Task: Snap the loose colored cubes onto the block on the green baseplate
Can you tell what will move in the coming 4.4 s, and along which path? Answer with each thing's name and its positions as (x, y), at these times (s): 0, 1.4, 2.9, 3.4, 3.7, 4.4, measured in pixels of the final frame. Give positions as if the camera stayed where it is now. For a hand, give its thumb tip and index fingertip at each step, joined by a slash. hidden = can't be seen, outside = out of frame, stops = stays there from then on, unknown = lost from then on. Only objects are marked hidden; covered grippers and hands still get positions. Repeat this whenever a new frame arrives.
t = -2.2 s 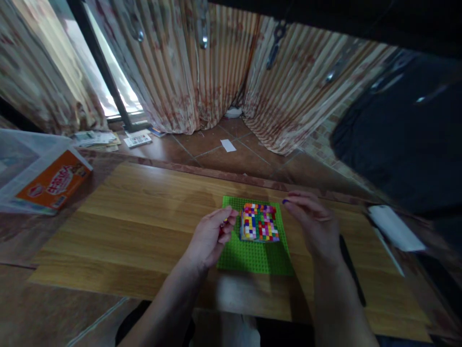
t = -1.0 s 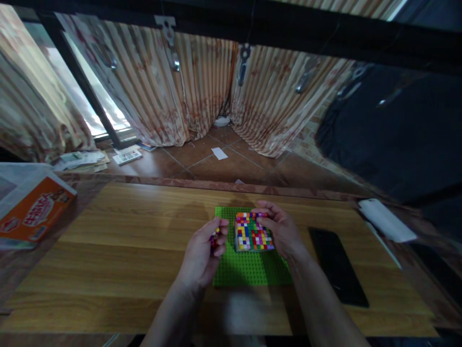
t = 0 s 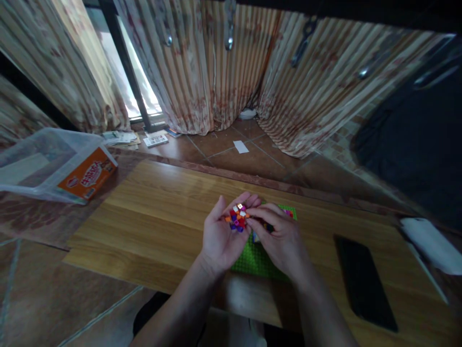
handful of small colored cubes: (238, 218) (232, 222) (234, 221) (236, 220) (236, 219) (228, 220)
small white cube: hidden hidden hidden (245, 225) (244, 225) (278, 207)
left hand: (226, 197)/(247, 195) (229, 205)/(240, 206) (228, 200)/(244, 203) (224, 196)/(248, 198) (222, 196)/(247, 197) (221, 199)/(237, 198)
right hand: (249, 219)/(242, 215) (279, 212)/(278, 211) (276, 208)/(274, 208) (251, 224)/(245, 221) (246, 226)/(240, 223) (279, 209)/(277, 208)

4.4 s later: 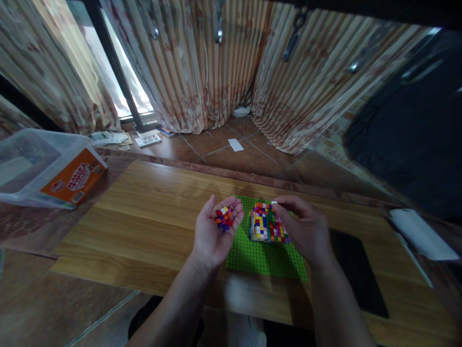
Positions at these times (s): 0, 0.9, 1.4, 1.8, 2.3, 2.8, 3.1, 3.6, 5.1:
handful of small colored cubes: (224, 219) (224, 219) (225, 218) (225, 218) (226, 218) (226, 218) (229, 220) (235, 221) (225, 222)
left hand: (217, 197)/(232, 196) (220, 198)/(232, 200) (220, 198)/(234, 200) (220, 199)/(234, 201) (220, 199)/(234, 200) (220, 199)/(234, 201) (220, 196)/(238, 197) (221, 194)/(246, 198) (223, 201)/(234, 203)
right hand: (274, 206)/(273, 205) (272, 210)/(269, 213) (271, 208)/(272, 211) (279, 202)/(275, 204) (272, 203)/(267, 207) (270, 204)/(265, 208) (276, 201)/(270, 201) (242, 215)/(238, 211) (270, 208)/(270, 209)

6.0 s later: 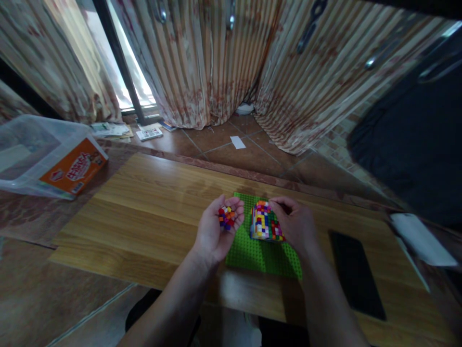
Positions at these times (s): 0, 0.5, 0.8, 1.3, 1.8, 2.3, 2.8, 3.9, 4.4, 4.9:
handful of small colored cubes: (227, 218) (230, 216) (233, 217) (235, 218) (236, 219) (237, 219) (230, 218) (229, 218) (230, 218) (233, 218)
small white cube: hidden hidden hidden hidden hidden (241, 209) (235, 217) (235, 216) (237, 215) (241, 214)
left hand: (225, 198)/(236, 200) (222, 192)/(243, 197) (220, 190)/(245, 195) (221, 190)/(249, 194) (223, 191)/(250, 195) (226, 192)/(249, 198) (231, 200)/(240, 202) (230, 200)/(240, 201) (228, 196)/(242, 200) (223, 192)/(245, 197)
right hand: (270, 202)/(267, 206) (272, 201)/(265, 201) (246, 215)/(240, 214) (244, 217)/(236, 218) (245, 217)/(236, 217) (248, 215)/(244, 218) (275, 203)/(269, 198) (266, 207)/(268, 199) (266, 205)/(273, 189) (250, 214)/(244, 212)

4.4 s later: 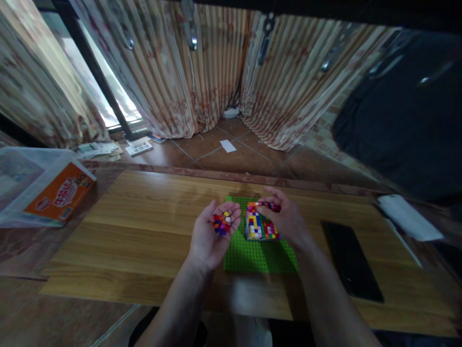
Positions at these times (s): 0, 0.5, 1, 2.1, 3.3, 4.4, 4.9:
small white cube: (228, 220) (231, 219) hidden (251, 208) (253, 206) hidden hidden
small yellow cube: (226, 214) (229, 212) (229, 212) (225, 211) (224, 212) (235, 211) (251, 209)
right hand: (256, 206)/(261, 189) (239, 217)/(234, 217) (233, 222)/(225, 223) (253, 208)/(250, 209) (253, 203)/(251, 205) (241, 211)/(234, 211) (252, 210)/(250, 212)

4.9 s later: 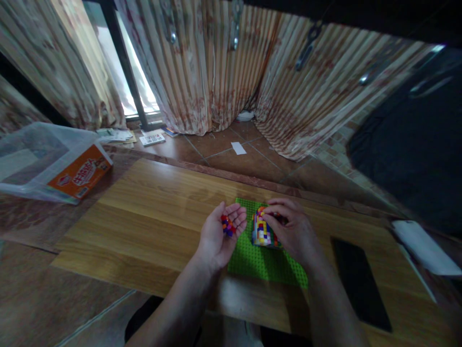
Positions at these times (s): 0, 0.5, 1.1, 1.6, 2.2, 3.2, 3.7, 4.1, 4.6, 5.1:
handful of small colored cubes: (228, 226) (227, 226) (227, 226) (228, 226) (235, 221) (223, 224) (235, 220) stops
small red cube: hidden hidden hidden hidden (245, 225) (296, 204) (296, 216) (290, 216) stops
left hand: (225, 205)/(238, 207) (225, 204)/(237, 206) (225, 204)/(237, 206) (224, 203)/(238, 205) (219, 194)/(247, 193) (217, 211)/(225, 208) (236, 211)/(241, 206) (240, 211)/(244, 207) stops
right hand: (264, 214)/(262, 216) (263, 212)/(260, 215) (264, 211)/(261, 214) (262, 212)/(260, 215) (249, 229)/(241, 223) (294, 207)/(296, 203) (303, 217)/(297, 214) (293, 219)/(288, 220) (290, 218)/(290, 213) (289, 217)/(288, 212)

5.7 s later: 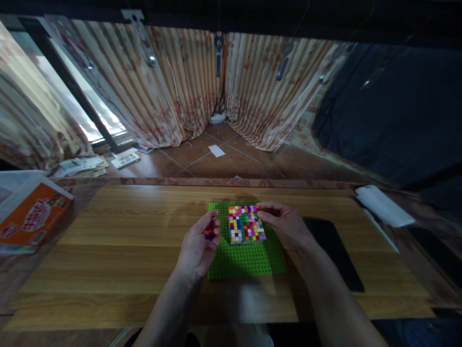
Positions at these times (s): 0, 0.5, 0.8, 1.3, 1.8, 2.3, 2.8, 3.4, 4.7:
handful of small colored cubes: (210, 230) (213, 231) (212, 234) (209, 242) (206, 234) (204, 232) (205, 232) (205, 232) (207, 243)
small red cube: hidden hidden hidden (219, 219) (245, 205) (256, 210) (253, 211) (255, 209) hidden
left hand: (212, 215)/(217, 213) (215, 217)/(224, 212) (216, 214)/(225, 213) (219, 218)/(228, 216) (211, 213)/(218, 216) (212, 213)/(214, 217) (213, 213)/(215, 216) (213, 213)/(215, 216) (221, 220)/(218, 231)
right hand: (256, 213)/(256, 207) (262, 200)/(261, 198) (231, 217)/(222, 216) (220, 226)/(213, 226) (246, 207)/(242, 199) (259, 211)/(256, 210) (255, 213)/(254, 213) (254, 213)/(255, 207) (222, 226)/(214, 221)

